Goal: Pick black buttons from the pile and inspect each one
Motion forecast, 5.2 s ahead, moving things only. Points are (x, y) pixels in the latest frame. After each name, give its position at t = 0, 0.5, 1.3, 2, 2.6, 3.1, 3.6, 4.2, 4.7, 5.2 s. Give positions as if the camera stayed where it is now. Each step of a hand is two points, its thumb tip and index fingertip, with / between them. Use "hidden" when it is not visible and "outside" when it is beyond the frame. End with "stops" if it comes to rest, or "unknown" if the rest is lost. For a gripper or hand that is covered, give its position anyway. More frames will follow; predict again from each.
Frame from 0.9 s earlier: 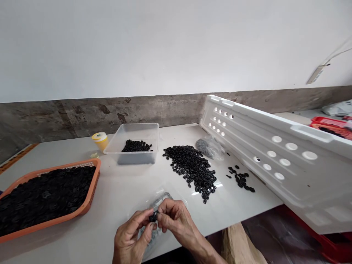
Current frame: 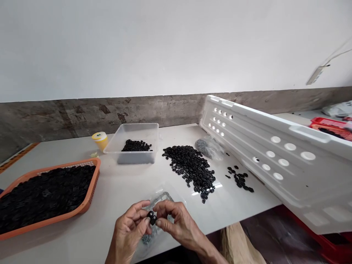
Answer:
left hand: (152, 214)/(149, 203) (151, 220)/(151, 216) (152, 221)/(149, 216) (152, 221)/(149, 215) (153, 224)/(149, 212) (152, 224)/(151, 209) (151, 223)/(150, 211) (150, 223)/(151, 211) (150, 222)/(150, 210) (148, 224)/(147, 211)

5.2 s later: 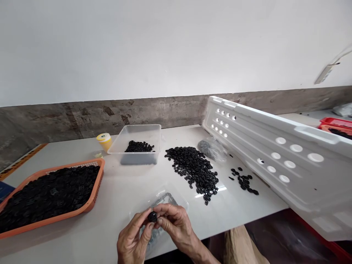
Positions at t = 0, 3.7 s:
left hand: (150, 223)/(149, 210) (158, 213)/(164, 215)
right hand: (157, 220)/(151, 212) (177, 205)/(168, 202)

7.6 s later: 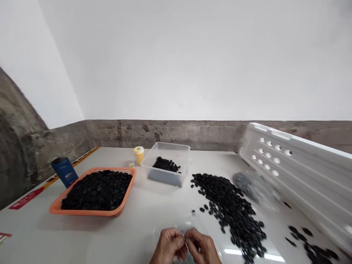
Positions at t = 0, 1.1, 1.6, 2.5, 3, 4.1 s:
small black button insert: hidden hidden hidden (185, 218) (179, 213) (176, 218)
left hand: (184, 235)/(183, 244) (179, 228)/(180, 236) (183, 230)/(183, 244) (182, 223)/(178, 224) (177, 218)/(173, 217) (178, 219)/(173, 222)
right hand: (185, 237)/(187, 247) (192, 246)/(190, 250) (184, 234)/(180, 241) (187, 216)/(185, 217) (182, 212)/(177, 214) (178, 218)/(174, 220)

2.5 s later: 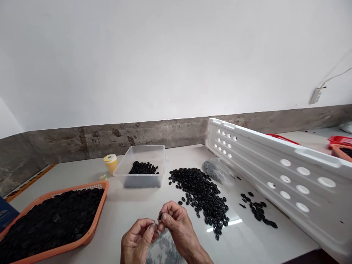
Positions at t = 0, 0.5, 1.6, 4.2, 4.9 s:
small black button insert: (160, 216) (153, 214) (151, 220) (189, 218) (157, 207)
black button: hidden hidden hidden (171, 179) (148, 214)
left hand: (156, 222)/(154, 225) (151, 219)/(149, 219) (152, 221)/(149, 224) (171, 177)/(171, 176) (154, 216)/(147, 205)
right hand: (161, 214)/(161, 214) (155, 212)/(153, 215) (152, 219)/(150, 222) (189, 216)/(184, 214) (159, 205)/(158, 213)

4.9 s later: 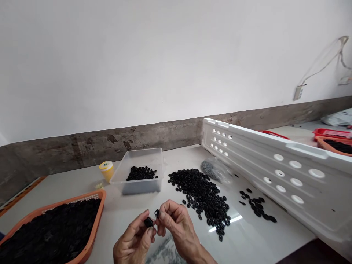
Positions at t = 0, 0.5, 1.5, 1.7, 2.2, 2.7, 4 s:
small black button insert: (157, 213) (158, 217) (157, 225) (157, 225) (155, 227) hidden hidden
black button: (149, 222) (151, 222) (151, 234) (151, 234) (152, 231) (153, 231) (157, 234)
left hand: (155, 223)/(147, 213) (153, 220)/(152, 219) (158, 235)/(147, 225) (158, 235)/(147, 225) (159, 234)/(148, 224) (158, 236)/(150, 223) (159, 239)/(158, 222)
right hand: (160, 212)/(158, 220) (161, 215)/(159, 222) (159, 222)/(159, 230) (160, 223)/(159, 231) (158, 225)/(158, 234) (156, 230)/(158, 237) (161, 230)/(161, 241)

